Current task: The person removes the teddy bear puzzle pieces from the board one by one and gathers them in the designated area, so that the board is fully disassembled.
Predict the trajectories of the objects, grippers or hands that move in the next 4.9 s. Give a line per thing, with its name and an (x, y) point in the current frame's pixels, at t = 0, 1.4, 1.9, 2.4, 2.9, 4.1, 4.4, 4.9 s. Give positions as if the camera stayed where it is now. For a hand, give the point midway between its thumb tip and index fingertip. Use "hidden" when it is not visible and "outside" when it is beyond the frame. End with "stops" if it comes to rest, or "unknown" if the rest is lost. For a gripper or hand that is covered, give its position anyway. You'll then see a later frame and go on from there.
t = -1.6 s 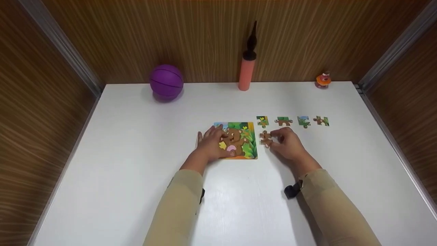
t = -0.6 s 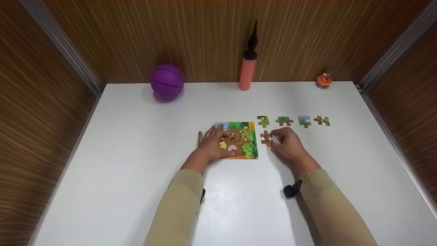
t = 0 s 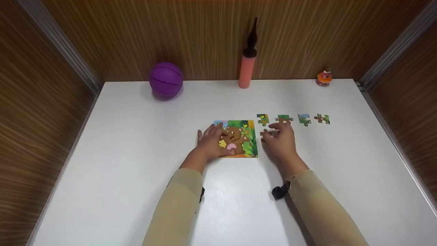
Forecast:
jigsaw piece with bear's arm: (225, 136) (224, 137) (223, 136) (224, 137) (227, 134) (282, 134) (287, 136) (288, 136)
left hand: (234, 142) (232, 137) stops
right hand: (269, 129) (235, 136) (235, 135) (236, 135) (240, 133) (295, 133) (299, 134) (299, 136)

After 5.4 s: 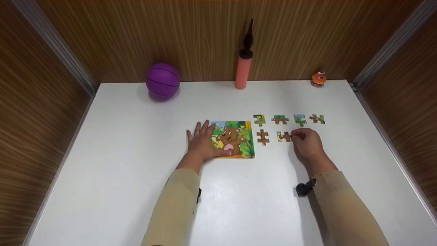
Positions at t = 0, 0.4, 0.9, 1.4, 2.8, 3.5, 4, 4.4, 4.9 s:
green leafy corner jigsaw piece: (245, 148) (245, 148) (245, 148) (245, 148) (245, 148) (247, 148) (270, 143) (293, 140) (306, 136)
right hand: (296, 134) (294, 133) (263, 144) (254, 147) (253, 147) (256, 147) (277, 142) (301, 138) (313, 134)

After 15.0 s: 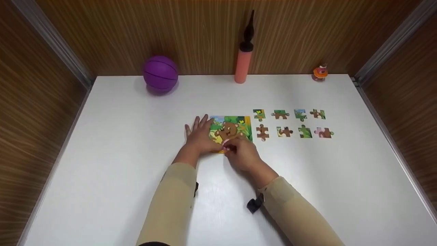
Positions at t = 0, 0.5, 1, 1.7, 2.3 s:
yellow-green corner jigsaw piece with bear's foot: (218, 141) (218, 142) (218, 142) (222, 143) (245, 144)
right hand: (228, 148) (229, 147) (228, 148) (233, 148) (255, 149)

